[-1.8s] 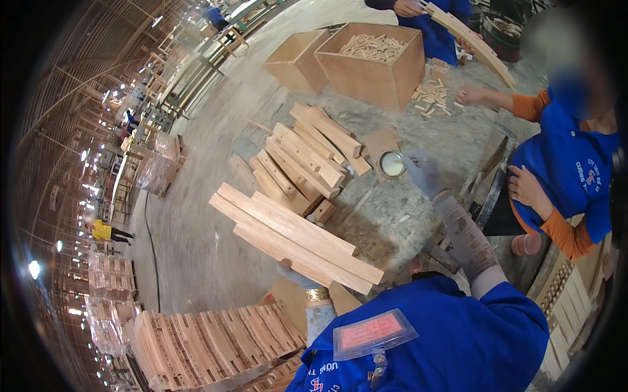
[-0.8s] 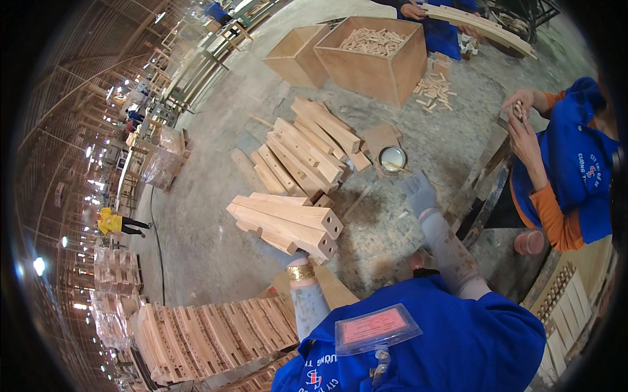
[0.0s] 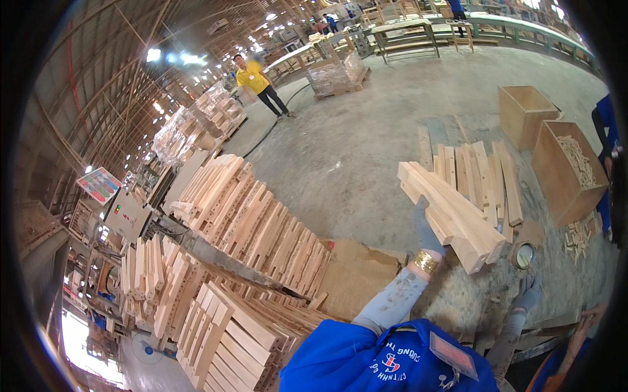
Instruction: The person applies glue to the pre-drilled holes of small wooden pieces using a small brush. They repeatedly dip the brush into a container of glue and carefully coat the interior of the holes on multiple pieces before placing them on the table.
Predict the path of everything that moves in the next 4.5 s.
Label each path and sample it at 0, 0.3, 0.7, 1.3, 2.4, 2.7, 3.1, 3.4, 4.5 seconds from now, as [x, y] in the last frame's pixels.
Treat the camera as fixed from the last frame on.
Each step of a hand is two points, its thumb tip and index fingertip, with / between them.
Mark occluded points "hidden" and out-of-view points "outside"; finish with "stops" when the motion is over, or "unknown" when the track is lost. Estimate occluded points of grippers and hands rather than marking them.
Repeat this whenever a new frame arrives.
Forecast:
bundle of curved wooden pieces: [451, 216] [451, 214] [450, 216] [444, 216] [441, 214] [442, 214] [445, 214] [444, 214] [467, 221]
left hand: [424, 198]/[438, 192] [424, 199]/[442, 192] [423, 201]/[441, 193] [416, 201]/[437, 194] [412, 199]/[432, 191] [413, 198]/[435, 190] [419, 196]/[439, 190] [418, 198]/[435, 192] [443, 196]/[459, 192]
right hand: [539, 276]/[536, 272] [536, 268]/[529, 270] [534, 269]/[531, 268] [530, 273]/[530, 268] [535, 281]/[536, 275] [536, 282]/[534, 275] [533, 283]/[537, 276] [529, 278]/[530, 278] [558, 265]/[554, 261]

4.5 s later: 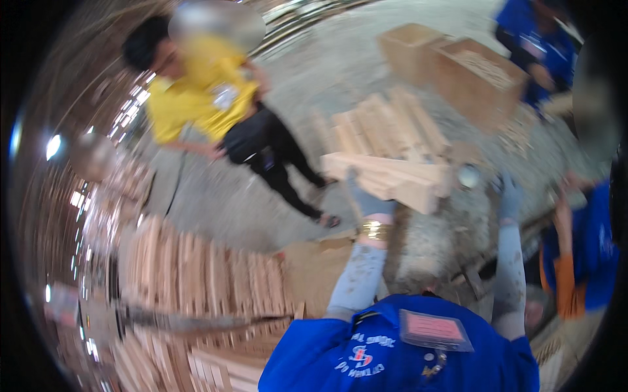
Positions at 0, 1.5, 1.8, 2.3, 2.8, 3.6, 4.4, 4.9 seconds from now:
bundle of curved wooden pieces: [388, 179] [373, 197] [365, 202] [370, 199] [387, 192] [387, 189] [377, 191] [368, 195]
thin wooden glue brush: hidden [486, 195] [475, 192] [489, 188] [510, 185] [504, 207] [488, 177] [480, 182]
left hand: [349, 169]/[366, 157] [333, 190]/[355, 172] [326, 197]/[346, 180] [330, 191]/[347, 178] [348, 181]/[364, 169] [345, 180]/[361, 165] [339, 179]/[352, 165] [330, 184]/[343, 169]
right hand: [506, 171]/[500, 170] [497, 200]/[496, 194] [486, 192]/[485, 188] [494, 196]/[491, 186] [518, 186]/[513, 180] [495, 209]/[496, 202] [484, 172]/[487, 174] [479, 179]/[478, 185]

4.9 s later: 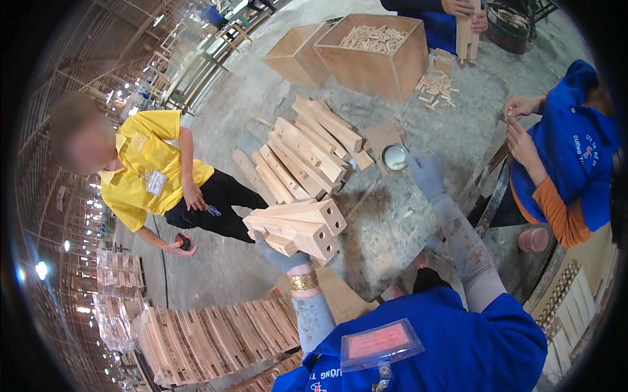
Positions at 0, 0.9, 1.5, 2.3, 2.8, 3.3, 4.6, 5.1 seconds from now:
bundle of curved wooden pieces: [296, 227] [293, 226] [265, 252] [238, 275] [223, 291] [218, 298] stops
thin wooden glue brush: [412, 160] [411, 160] [400, 239] [350, 228] [296, 263] [291, 254] [297, 259] [288, 286]
left hand: [255, 234]/[265, 213] [254, 229]/[264, 208] [249, 233]/[259, 210] [230, 261]/[238, 235] [225, 275]/[230, 252] [222, 284]/[228, 261] [224, 285]/[228, 265] [223, 286]/[224, 267]
right hand: [409, 158]/[412, 163] [426, 162]/[421, 160] [391, 239]/[391, 235] [357, 223]/[348, 222] [291, 266]/[289, 264] [292, 252]/[289, 254] [301, 255]/[299, 258] [286, 287]/[284, 287]

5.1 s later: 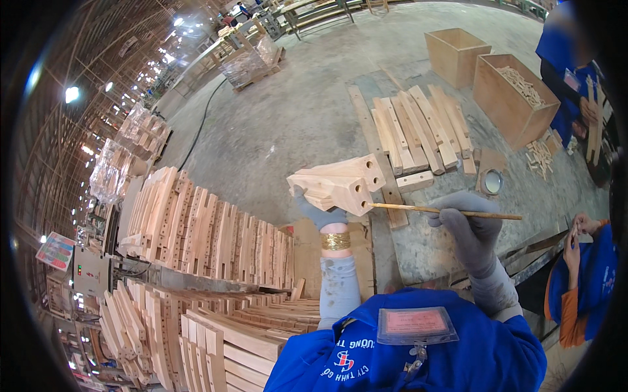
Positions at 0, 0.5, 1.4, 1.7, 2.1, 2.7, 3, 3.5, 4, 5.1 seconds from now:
bundle of curved wooden pieces: [338, 184] [337, 186] [507, 218] [526, 232] [544, 246] [558, 258] [560, 219] [583, 282] stops
thin wooden glue brush: [444, 211] [431, 234] hidden hidden hidden hidden hidden hidden hidden [490, 60]
left hand: [295, 187]/[308, 170] [298, 185]/[310, 169] [452, 154]/[462, 151] [549, 197]/[551, 199] [573, 236]/[573, 238] [565, 226]/[565, 228] [524, 226]/[526, 227] [389, 236]/[392, 229] [369, 235]/[370, 230] [447, 149]/[454, 139]
right hand: [442, 212]/[439, 210] [427, 237]/[425, 231] [450, 244]/[465, 220] [500, 246]/[516, 228] [522, 270]/[538, 255] [500, 252]/[507, 239] [480, 272]/[495, 255] [378, 214]/[372, 188] [319, 94]/[301, 83] [478, 78]/[476, 65]

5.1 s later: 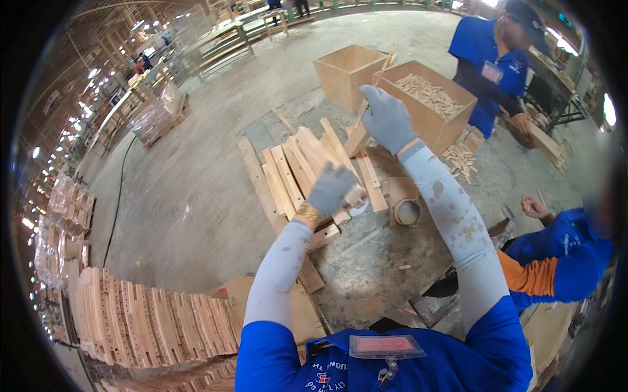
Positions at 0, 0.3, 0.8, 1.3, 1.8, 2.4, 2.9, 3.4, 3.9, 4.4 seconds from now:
thin wooden glue brush: [381, 78] [374, 86] [401, 229] [436, 216] [418, 211] [423, 230] [434, 213] [435, 244] [409, 249] [448, 235]
wooden piece with two end holes: [329, 167] [285, 153] [342, 243] [323, 256] [320, 253] [319, 253] [342, 261] [365, 260] stops
wooden piece with two end holes: [360, 132] [366, 177] [361, 268] [347, 250] [343, 243] [341, 242] [363, 251] [386, 252] stops
left hand: [347, 191]/[352, 178] [317, 166]/[289, 134] [371, 263]/[350, 225] [360, 274]/[336, 240] [358, 261]/[332, 232] [360, 263]/[331, 232] [376, 274]/[351, 241] [389, 273]/[369, 240] stops
right hand: [368, 105]/[364, 89] [368, 111]/[366, 89] [383, 245]/[378, 221] [432, 218]/[425, 205] [412, 203]/[416, 207] [427, 226]/[421, 224] [443, 215]/[438, 218] [405, 261]/[421, 243] [380, 269]/[404, 256] [416, 249]/[429, 239]

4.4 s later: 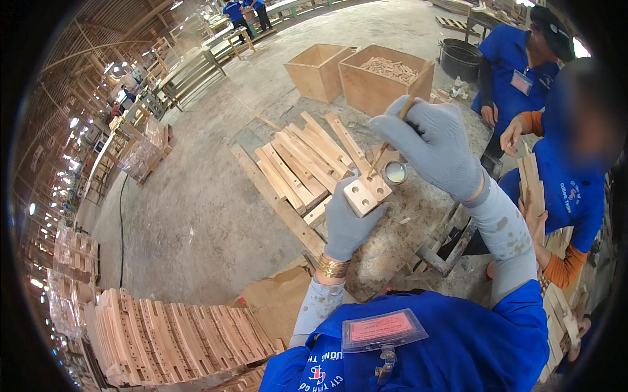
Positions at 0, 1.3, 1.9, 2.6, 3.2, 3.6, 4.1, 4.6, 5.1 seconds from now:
thin wooden glue brush: [398, 120] [417, 108] [410, 170] [416, 156] [382, 126] [362, 135] [408, 123] [384, 143] [389, 117]
wooden piece with two end holes: [360, 197] [341, 194] [336, 209] [345, 201] [363, 184] stops
wooden piece with two end holes: [376, 185] [357, 182] [352, 194] [361, 188] [377, 172] stops
left hand: [383, 205]/[360, 180] [373, 200]/[344, 181] [372, 207]/[344, 183] [377, 201]/[351, 180] [384, 188]/[360, 168] stops
right hand: [377, 131]/[389, 132] [406, 117]/[406, 118] [401, 162]/[406, 165] [431, 152]/[424, 156] [365, 146]/[362, 140] [349, 160]/[359, 145] [390, 135]/[388, 133] [379, 169]/[361, 158] [375, 134]/[369, 128]

